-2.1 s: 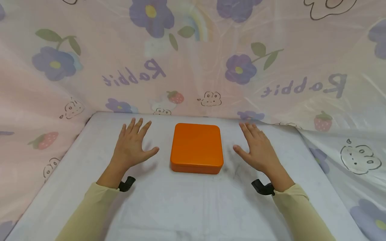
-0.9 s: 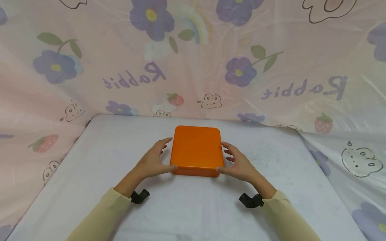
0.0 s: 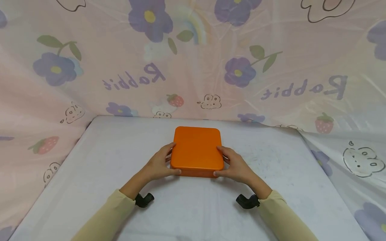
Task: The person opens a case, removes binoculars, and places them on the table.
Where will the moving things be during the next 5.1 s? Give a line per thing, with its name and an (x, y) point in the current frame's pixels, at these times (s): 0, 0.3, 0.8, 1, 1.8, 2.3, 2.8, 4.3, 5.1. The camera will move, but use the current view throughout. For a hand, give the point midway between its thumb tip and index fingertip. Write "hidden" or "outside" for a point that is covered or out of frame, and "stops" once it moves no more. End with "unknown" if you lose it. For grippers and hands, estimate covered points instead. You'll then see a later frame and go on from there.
left hand: (180, 157) (179, 158) (179, 157) (180, 157) (180, 157) (180, 157) (180, 157) (180, 154) (176, 151)
right hand: (217, 161) (218, 161) (217, 161) (217, 161) (218, 160) (218, 159) (218, 160) (218, 156) (216, 152)

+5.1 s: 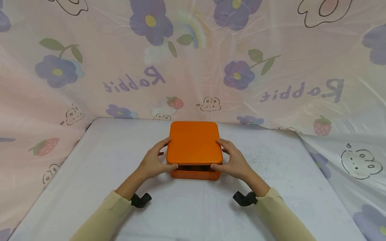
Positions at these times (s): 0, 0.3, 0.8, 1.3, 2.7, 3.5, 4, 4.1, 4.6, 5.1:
orange square lid: (194, 143) (192, 141) (184, 136) (173, 133) (146, 134) (138, 138) (135, 140) (134, 142) (135, 147) (134, 152)
left hand: (176, 152) (172, 150) (164, 147) (152, 145) (125, 145) (119, 147) (116, 148) (116, 149) (116, 153) (116, 157)
right hand: (215, 153) (213, 151) (205, 146) (195, 142) (168, 141) (158, 145) (156, 149) (155, 150) (154, 156) (152, 162)

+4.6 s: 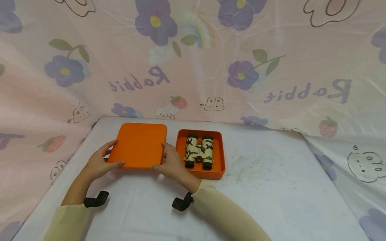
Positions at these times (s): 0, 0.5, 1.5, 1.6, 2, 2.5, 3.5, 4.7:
orange square lid: (139, 145) (138, 151) (138, 159) stops
left hand: (121, 151) (121, 155) (121, 164) (121, 164) (122, 166) (122, 167) (135, 156) (175, 149)
right hand: (157, 155) (155, 161) (152, 169) (153, 170) (152, 171) (150, 172) (154, 175) (199, 151)

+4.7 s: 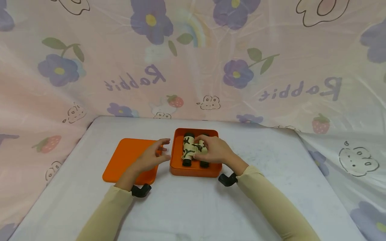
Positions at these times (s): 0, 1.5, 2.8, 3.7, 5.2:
camouflage binoculars: (196, 150) (195, 150) (195, 148) (200, 144) (223, 139)
right hand: (195, 149) (196, 151) (195, 149) (201, 146) (224, 140)

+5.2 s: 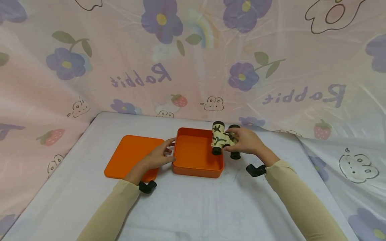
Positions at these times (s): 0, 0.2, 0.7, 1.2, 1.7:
camouflage binoculars: (226, 140) (229, 140) (236, 143) (239, 144) (237, 146)
right hand: (227, 141) (231, 142) (237, 145) stops

